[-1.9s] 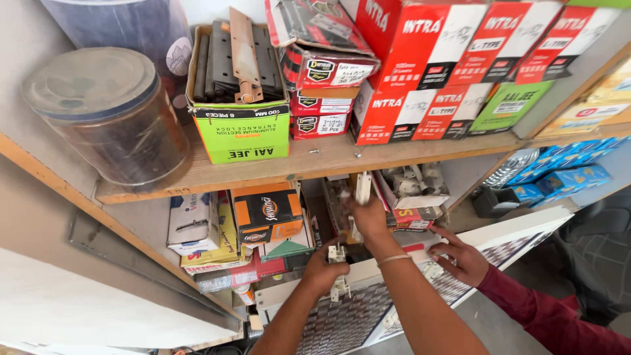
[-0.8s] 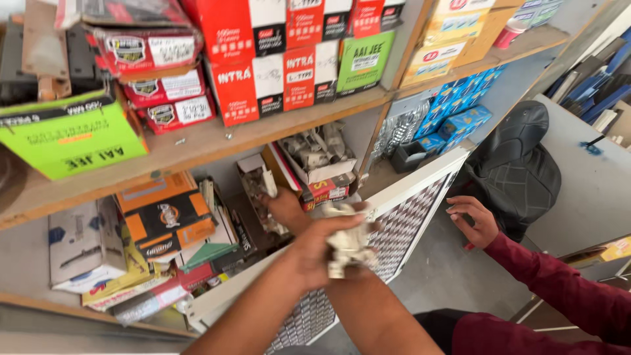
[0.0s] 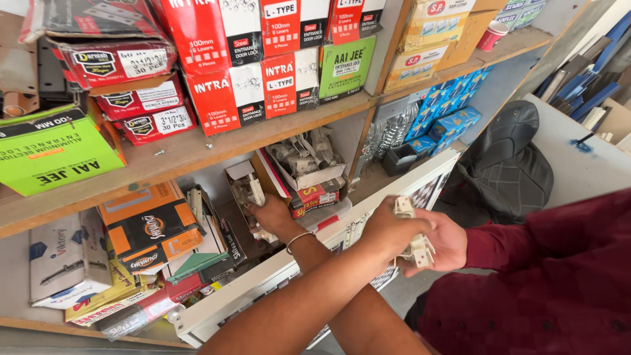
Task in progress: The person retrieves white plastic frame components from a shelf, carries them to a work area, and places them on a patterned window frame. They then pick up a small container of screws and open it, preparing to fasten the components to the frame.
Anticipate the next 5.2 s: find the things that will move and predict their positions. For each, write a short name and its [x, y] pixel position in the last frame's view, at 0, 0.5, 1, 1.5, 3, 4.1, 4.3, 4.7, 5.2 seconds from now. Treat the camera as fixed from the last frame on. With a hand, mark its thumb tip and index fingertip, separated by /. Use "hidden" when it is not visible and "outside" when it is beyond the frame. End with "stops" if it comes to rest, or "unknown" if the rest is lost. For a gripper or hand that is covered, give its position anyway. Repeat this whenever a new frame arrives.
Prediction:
bunch of white plastic hinges: [414, 233] [424, 225] hidden hidden hidden hidden hidden hidden hidden
white plastic slide bolt: [257, 193] [257, 194] [265, 187] [256, 206] [224, 197] [231, 203] [228, 200] [226, 200] [237, 213]
white plastic slide bolt: hidden hidden hidden hidden hidden [223, 203] [220, 202] [218, 202] [231, 219]
left hand: [425, 223]/[408, 206] [439, 215]/[393, 197] [237, 194]/[242, 190] [218, 216]/[235, 210] [237, 208]/[230, 207] [239, 202]/[233, 208] [240, 204]/[233, 209] [238, 203]/[232, 208] [228, 197]/[243, 197]
right hand: [252, 204]/[249, 202] [247, 204]/[249, 203] [254, 197]/[252, 201] [239, 196]/[238, 206] [252, 197]/[256, 197] [259, 197]/[257, 186] [251, 202]/[251, 192] [240, 189]/[240, 177] [254, 179]/[251, 178]

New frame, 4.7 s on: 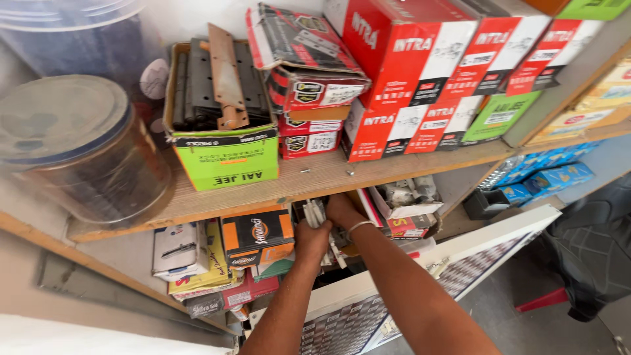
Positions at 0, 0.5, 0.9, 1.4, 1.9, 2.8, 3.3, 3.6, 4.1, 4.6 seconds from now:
white plastic slide bolt: [317, 215] [327, 232] [328, 233] [323, 232] [322, 233] [322, 235] [327, 238] [330, 247] [327, 275] [325, 282]
white plastic slide bolt: [310, 215] [320, 236] [321, 236] [316, 235] [315, 235] [316, 234] [321, 237] [324, 248] [321, 275] [319, 283]
left hand: [330, 222]/[320, 224] [322, 214]/[335, 216] [327, 211]/[336, 216] [323, 218]/[325, 218] [320, 215]/[325, 213] [318, 204]/[323, 218] [326, 208]/[328, 220] [334, 219]/[333, 232] [341, 252]/[333, 260] [340, 259]/[334, 260]
right hand: [324, 204]/[326, 191] [357, 205]/[351, 201] [358, 214]/[348, 205] [346, 229]/[344, 219] [338, 211]/[337, 206] [340, 205]/[335, 200] [384, 211]/[380, 203] [384, 225]/[384, 215] [378, 241]/[382, 227] [371, 237]/[374, 227]

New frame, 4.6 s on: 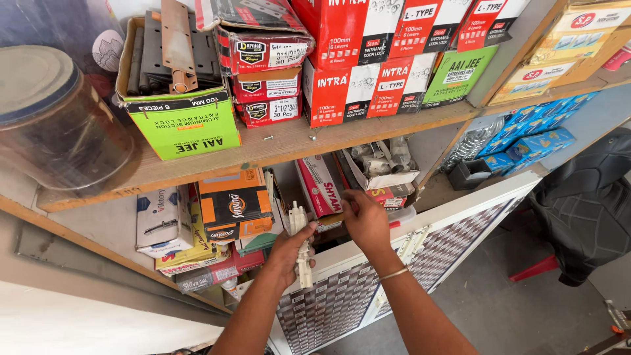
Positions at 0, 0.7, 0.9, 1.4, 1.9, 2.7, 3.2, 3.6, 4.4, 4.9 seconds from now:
white plastic slide bolt: [303, 247] [356, 305] [387, 346] outside outside hidden hidden hidden hidden hidden
white plastic slide bolt: [297, 248] [348, 303] [377, 338] outside outside outside hidden hidden hidden hidden
left hand: [315, 224]/[312, 226] [361, 280]/[375, 278] [396, 321]/[409, 320] outside outside outside unknown
right hand: [344, 202]/[346, 192] [374, 307]/[374, 298] outside outside outside unknown

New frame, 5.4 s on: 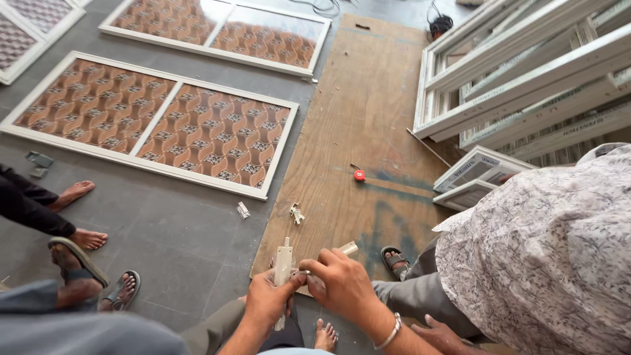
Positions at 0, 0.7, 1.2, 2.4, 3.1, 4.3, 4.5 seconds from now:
white plastic slide bolt: [340, 252] [291, 213] [302, 189] [335, 140] [330, 98] [302, 102] [302, 122]
white plastic slide bolt: [282, 278] [252, 167] [220, 147] [309, 64] [305, 17] [342, 56] [351, 59]
left hand: [303, 273]/[301, 278] [267, 176]/[261, 183] [238, 140]/[240, 151] [326, 59]/[320, 68] [316, 4]/[312, 26] [328, 54]/[331, 58] [337, 58]/[339, 63]
right hand: [309, 280]/[302, 265] [265, 162]/[264, 156] [309, 134]/[308, 128] [365, 46]/[359, 48] outside [304, 43]/[298, 48] [307, 55]/[298, 61]

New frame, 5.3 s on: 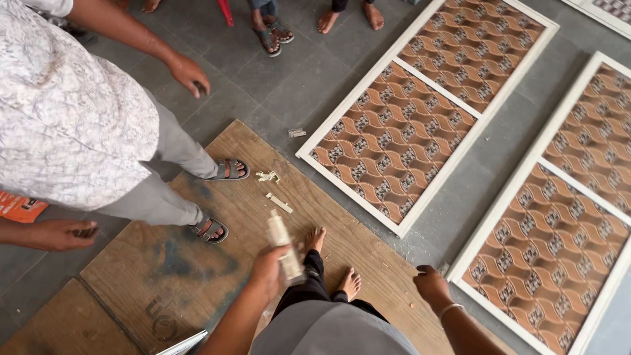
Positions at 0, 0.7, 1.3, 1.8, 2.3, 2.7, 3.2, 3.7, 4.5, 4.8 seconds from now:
white plastic slide bolt: [285, 248] outside outside outside outside outside outside outside outside outside
left hand: [288, 245]/[294, 238] outside outside outside outside outside outside outside outside outside
right hand: [414, 275]/[415, 264] [579, 354]/[550, 335] outside outside outside outside outside outside outside outside

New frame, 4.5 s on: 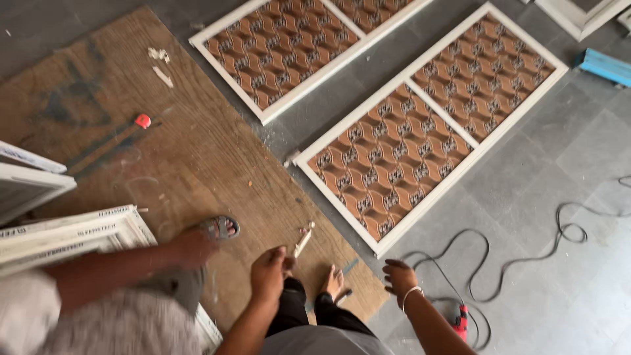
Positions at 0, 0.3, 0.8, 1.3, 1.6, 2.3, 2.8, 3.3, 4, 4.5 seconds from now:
left hand: [283, 248]/[289, 247] [356, 224]/[346, 194] [240, 78]/[274, 84] outside outside outside outside outside outside outside
right hand: [382, 265]/[382, 258] [354, 199]/[324, 209] [253, 87]/[249, 74] outside outside outside outside outside outside outside

